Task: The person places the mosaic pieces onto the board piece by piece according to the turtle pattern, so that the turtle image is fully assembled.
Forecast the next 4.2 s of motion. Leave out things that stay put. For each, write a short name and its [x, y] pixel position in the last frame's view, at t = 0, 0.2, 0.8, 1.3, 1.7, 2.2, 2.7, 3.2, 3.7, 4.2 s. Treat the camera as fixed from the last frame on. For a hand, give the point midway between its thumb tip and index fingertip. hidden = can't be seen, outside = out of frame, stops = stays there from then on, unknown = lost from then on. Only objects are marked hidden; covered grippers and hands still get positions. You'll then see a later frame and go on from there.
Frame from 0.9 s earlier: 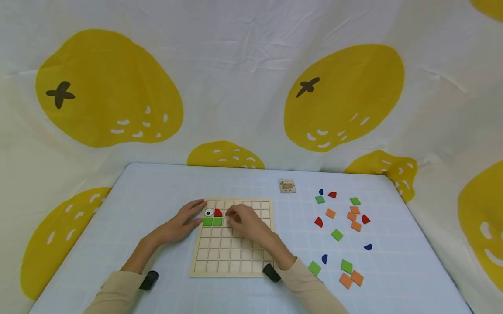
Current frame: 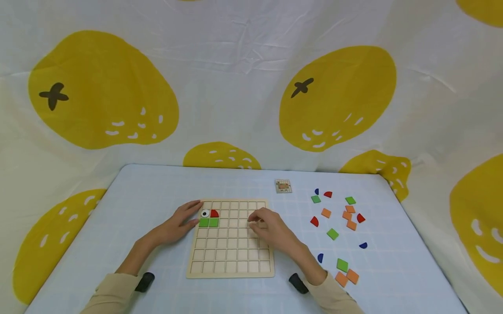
green square tile: [310, 268] [310, 268] [310, 268] [310, 268] [310, 268] [309, 266] [304, 262] [291, 247] [279, 235] [262, 228]
right hand: [248, 225] [255, 227] [275, 235] [291, 249] [301, 262] [304, 270] [299, 264] [290, 251] [278, 237] [262, 230]

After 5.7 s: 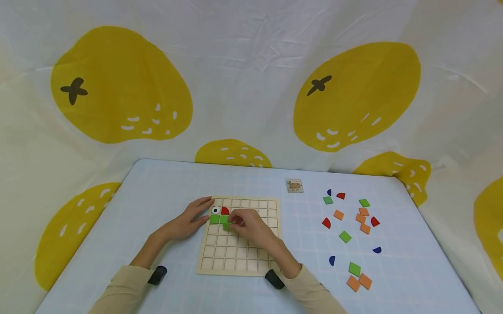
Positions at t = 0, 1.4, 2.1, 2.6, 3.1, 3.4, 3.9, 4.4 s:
right hand: [227, 228] [232, 224] [259, 218] [282, 213] [307, 217] [318, 221] [322, 222] [316, 222]

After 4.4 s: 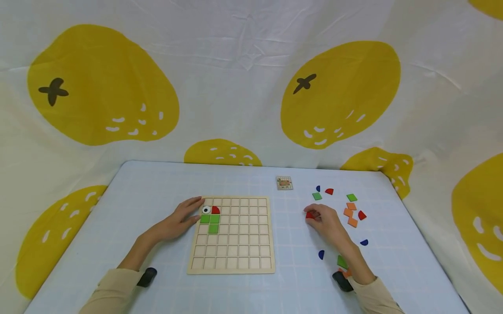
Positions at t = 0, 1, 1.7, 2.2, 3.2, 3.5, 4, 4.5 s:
red quarter-circle tile: [310, 215] [280, 210] [256, 211] [240, 214] [213, 236] stops
right hand: [305, 218] [278, 215] [252, 216] [235, 217] [207, 235] [206, 238] stops

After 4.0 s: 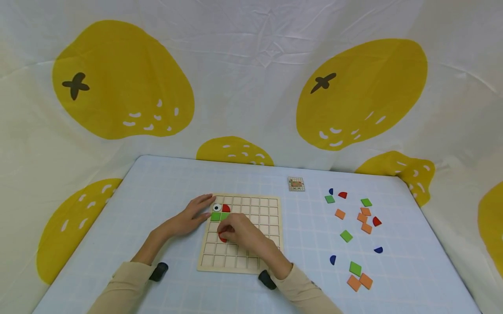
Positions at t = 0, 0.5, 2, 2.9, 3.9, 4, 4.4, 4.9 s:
right hand: [216, 238] [216, 240] [231, 237] [248, 229] [302, 214] [307, 213] [324, 213] [333, 216]

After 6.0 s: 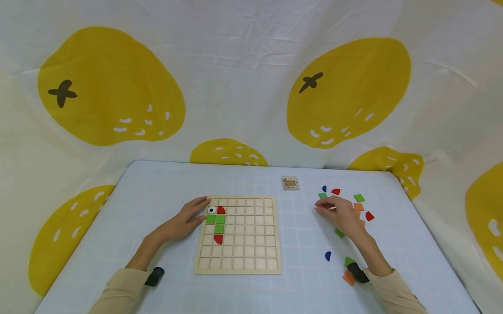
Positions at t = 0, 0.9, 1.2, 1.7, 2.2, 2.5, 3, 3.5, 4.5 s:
orange square tile: [320, 208] [276, 211] [261, 214] [241, 220] [232, 225] [230, 227] stops
right hand: [317, 210] [276, 211] [259, 215] [240, 220] [231, 225] [229, 227] [227, 229] [230, 228] [260, 227]

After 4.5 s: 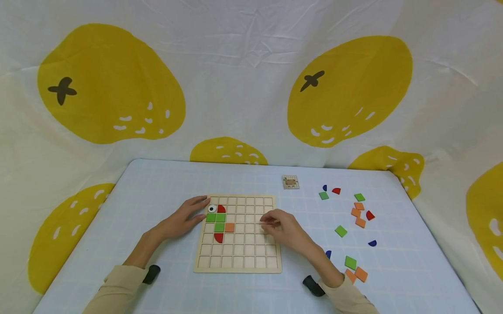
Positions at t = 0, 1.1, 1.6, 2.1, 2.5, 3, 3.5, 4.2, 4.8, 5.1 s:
orange square tile: [361, 274] hidden hidden hidden [362, 274] [360, 270] [347, 259] [318, 236] [291, 224] [277, 221]
right hand: [261, 225] [314, 233] [337, 248] [352, 266] [359, 274] [357, 272] [347, 259] [318, 236] [291, 225] [277, 223]

